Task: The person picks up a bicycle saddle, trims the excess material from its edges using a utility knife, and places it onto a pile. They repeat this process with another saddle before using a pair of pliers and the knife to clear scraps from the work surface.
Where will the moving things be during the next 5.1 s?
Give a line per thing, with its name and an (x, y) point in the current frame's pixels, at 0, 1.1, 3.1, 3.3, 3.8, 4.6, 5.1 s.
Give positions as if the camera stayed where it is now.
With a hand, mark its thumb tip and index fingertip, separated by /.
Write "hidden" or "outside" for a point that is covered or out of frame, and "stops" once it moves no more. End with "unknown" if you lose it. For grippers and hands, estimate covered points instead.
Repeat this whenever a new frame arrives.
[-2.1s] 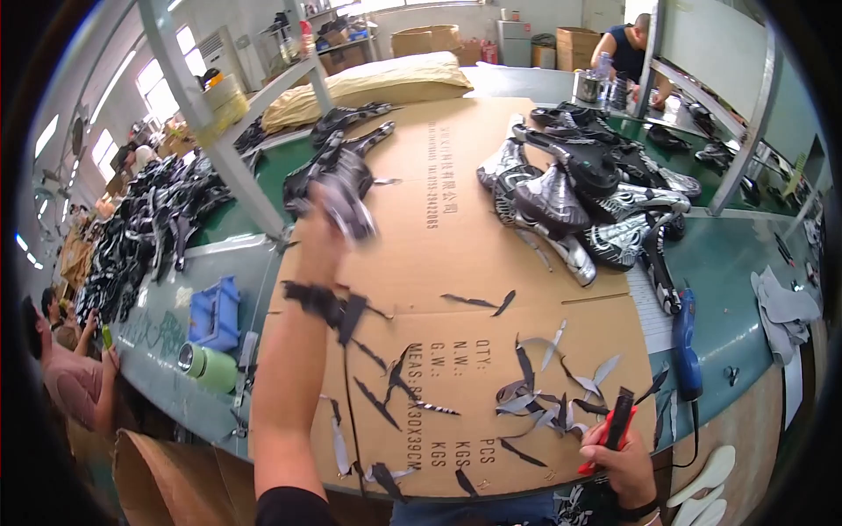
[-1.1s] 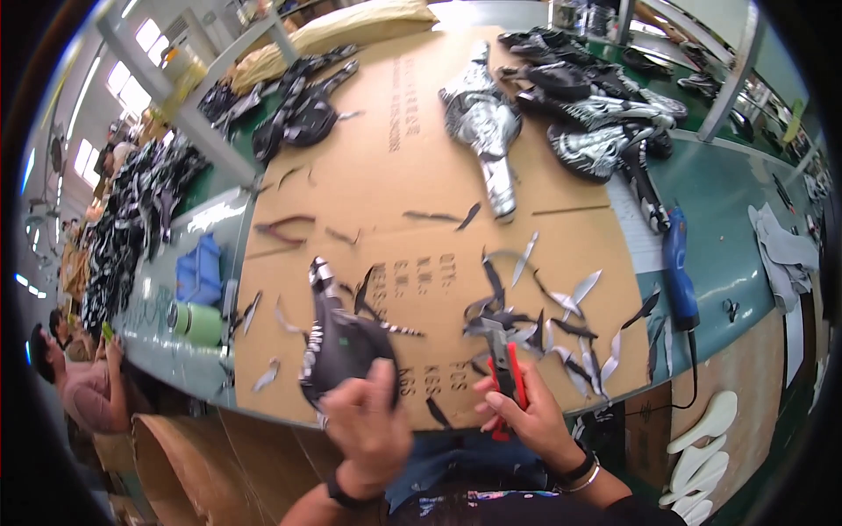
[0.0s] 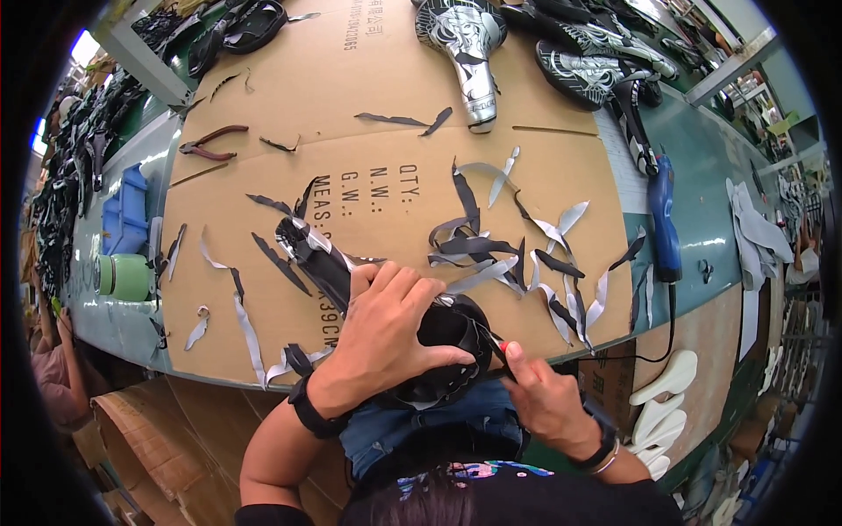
red utility knife: (500, 350) (495, 283) (448, 405) (460, 425) (472, 287) (550, 286) (570, 282)
black and white patterned saddle: (395, 322) (370, 355) (358, 388) (381, 406) (384, 378) hidden hidden
black and white patterned saddle: (466, 42) (466, 42) (466, 42) (466, 42) (466, 42) (466, 42) (397, 14)
left hand: (464, 356)/(438, 291) (421, 340)/(375, 302) (368, 396)/(336, 387) (394, 422)/(347, 414) (366, 397)/(353, 382) (337, 24)/(348, 17) (381, 32)/(379, 6)
right hand: (506, 387)/(507, 346) (478, 326)/(497, 286) (446, 432)/(457, 380) (456, 446)/(472, 397) (482, 322)/(501, 266) (533, 315)/(549, 277) (545, 307)/(554, 279)

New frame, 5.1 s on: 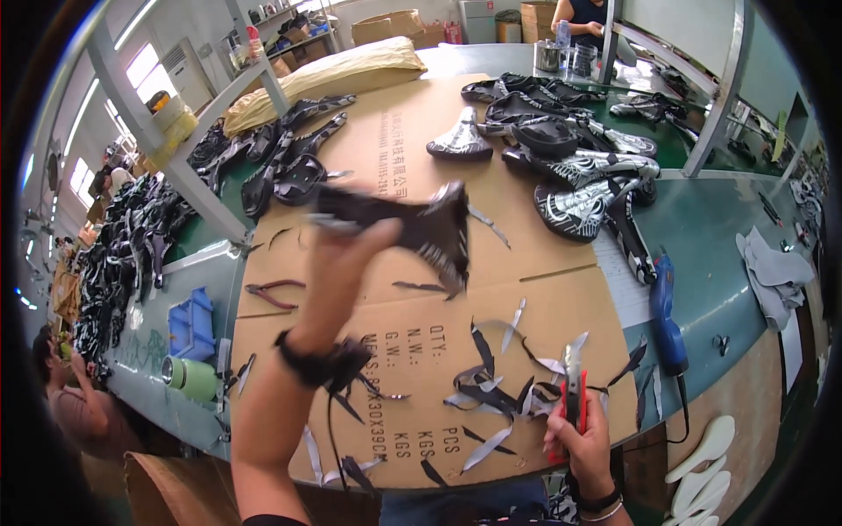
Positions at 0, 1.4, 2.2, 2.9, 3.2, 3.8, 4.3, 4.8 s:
red utility knife: (572, 397) (492, 453) (479, 410) (485, 448) (496, 477) (463, 435) (464, 492) (445, 422)
black and white patterned saddle: (405, 226) (381, 460) (391, 474) (403, 468) (402, 467) (374, 441) (382, 474) (391, 485)
left hand: (397, 235)/(393, 208) (443, 472)/(416, 431) (437, 459)/(394, 433) (448, 442)/(439, 441) (425, 439)/(415, 436) (372, 438)/(371, 419) (382, 479)/(363, 469) (394, 492)/(372, 486)
right hand: (550, 421)/(560, 397) (510, 476)/(474, 455) (483, 437)/(490, 404) (503, 469)/(488, 432) (497, 501)/(498, 462) (477, 462)/(461, 427) (464, 517)/(469, 476) (437, 452)/(451, 402)

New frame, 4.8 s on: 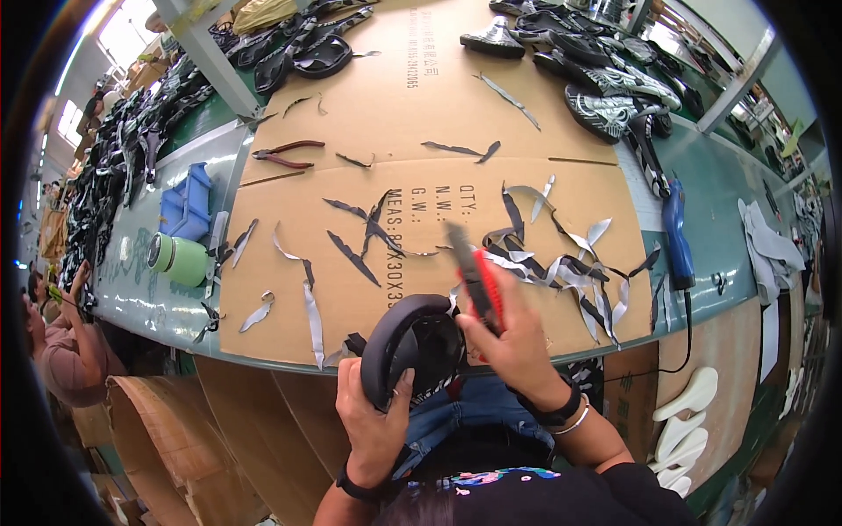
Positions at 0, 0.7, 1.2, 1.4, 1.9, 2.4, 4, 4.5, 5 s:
red utility knife: (476, 280) (597, 256) (397, 321) (467, 263) (470, 305) (479, 291) (587, 285) (536, 314) (528, 321)
black and white patterned saddle: (414, 352) (381, 312) (435, 286) (429, 296) (407, 298) (423, 316) hidden hidden hidden
black and white patterned saddle: (605, 112) (605, 112) (605, 112) (605, 112) (605, 112) (605, 112) (452, 162) (419, 313) (410, 323)
left hand: (410, 370)/(385, 362) (362, 319)/(357, 309) (420, 254)/(404, 259) (417, 258)/(407, 270) (333, 251)/(346, 271) (365, 288)/(365, 284) (439, 244)/(430, 215) (461, 349)/(431, 289) (474, 349)/(443, 293)
right hand: (464, 318)/(485, 256) (574, 258)/(589, 212) (411, 356)/(406, 289) (483, 299)/(466, 238) (479, 338)/(466, 282) (483, 314)/(482, 280) (561, 298)/(583, 276) (538, 336)/(546, 283) (553, 341)/(503, 318)

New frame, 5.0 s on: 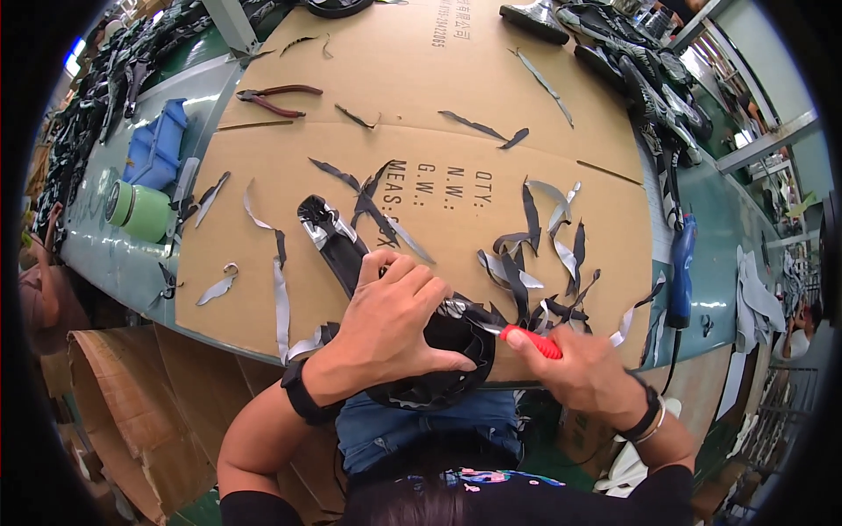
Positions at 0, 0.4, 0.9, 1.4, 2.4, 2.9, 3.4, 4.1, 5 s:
red utility knife: (529, 342) (507, 393) (482, 297) (518, 298) (506, 340) (504, 338) (482, 381) (548, 296) (493, 310)
black and white patterned saddle: (401, 329) (405, 323) (398, 339) (398, 329) (423, 326) (399, 287) (396, 331) (394, 355) (422, 292)
left hand: (467, 366)/(442, 297) (472, 363)/(446, 295) (458, 347)/(416, 305) (475, 314)/(448, 260) (469, 265)/(450, 266) (371, 280)/(358, 258) (392, 337)/(365, 310) (384, 373)/(356, 350) (406, 358)/(405, 307)
right hand: (548, 364)/(506, 338) (505, 429)/(516, 382) (469, 338)/(486, 289) (495, 339)/(507, 297) (505, 382)/(523, 323) (510, 371)/(514, 321) (475, 408)/(494, 354) (520, 316)/(564, 266) (509, 352)/(498, 294)

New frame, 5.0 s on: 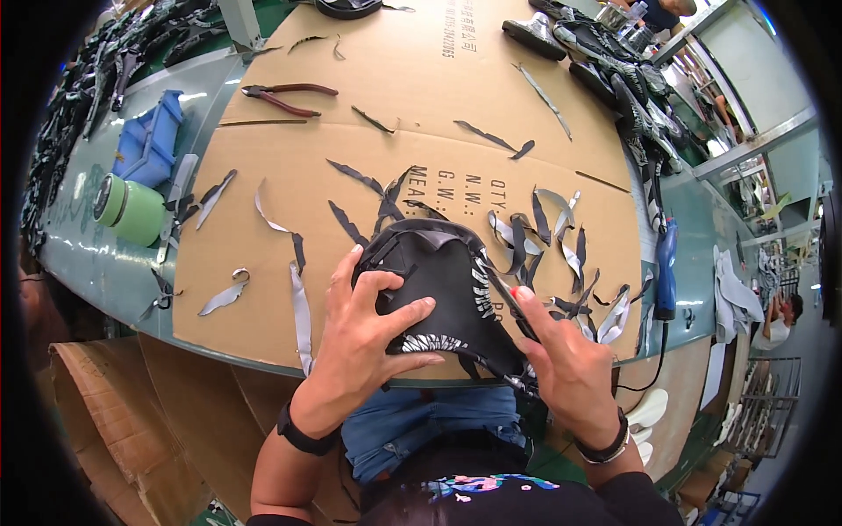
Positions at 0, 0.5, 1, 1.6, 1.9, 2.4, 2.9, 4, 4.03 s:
red utility knife: (516, 308) (531, 364) (485, 348) (546, 361) (520, 352) (581, 319) (585, 336) (535, 336) (532, 334)
black and white patterned saddle: (434, 296) (434, 288) (430, 292) (434, 294) (421, 283) outside hidden hidden hidden
black and white patterned saddle: (534, 36) (534, 36) (534, 36) (534, 36) (534, 36) (534, 36) (528, 31) (426, 328) (426, 328)
left hand: (428, 360)/(429, 310) (436, 350)/(427, 304) (425, 352)/(412, 292) (418, 351)/(411, 290) (416, 310)/(347, 268) outside (520, 31)/(508, 34) (467, 364)/(455, 288) (468, 363)/(455, 290)
right hand: (528, 347)/(524, 292) (535, 390)/(517, 343) (511, 376)/(484, 336) (563, 384)/(541, 345) (485, 396)/(526, 326) (563, 329)/(575, 310) (563, 339)/(563, 333) (530, 358)/(520, 324) (531, 358)/(517, 325)

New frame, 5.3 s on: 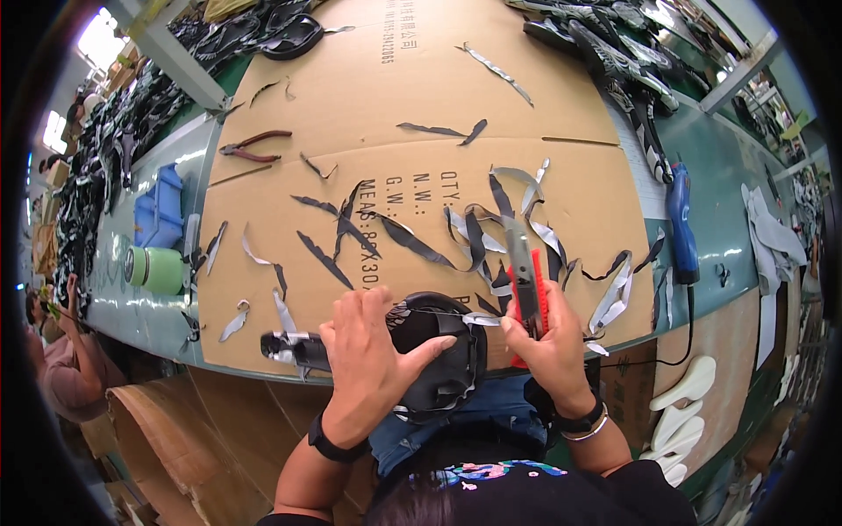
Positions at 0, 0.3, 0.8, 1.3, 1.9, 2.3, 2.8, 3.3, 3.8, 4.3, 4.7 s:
red utility knife: (526, 287) (513, 301) (501, 336) (503, 380) (475, 353) (478, 405) (467, 329) (689, 253) (582, 281) (477, 291) (537, 345)
black and white patterned saddle: (408, 352) (413, 349) (414, 354) (406, 342) (388, 337) (393, 381) (415, 392) (352, 341) (396, 281) stops
left hand: (448, 343)/(403, 310) (462, 319)/(458, 312) (457, 316)/(445, 312) (275, 256)/(293, 254) (382, 332)/(375, 313) (388, 386)/(367, 382) (409, 408)/(380, 402) (332, 358)/(319, 332) (385, 397)/(387, 378) (405, 342)/(386, 293) (398, 340)/(386, 294)
right hand: (503, 325)/(517, 287) (501, 336)/(513, 275) (516, 372)/(496, 323) (501, 407)/(513, 355) (476, 389)/(473, 333) (474, 432)/(486, 380) (461, 358)/(481, 302) (663, 260)/(688, 241) (561, 308)/(578, 258) (483, 320)/(450, 263) (561, 379)/(528, 336)

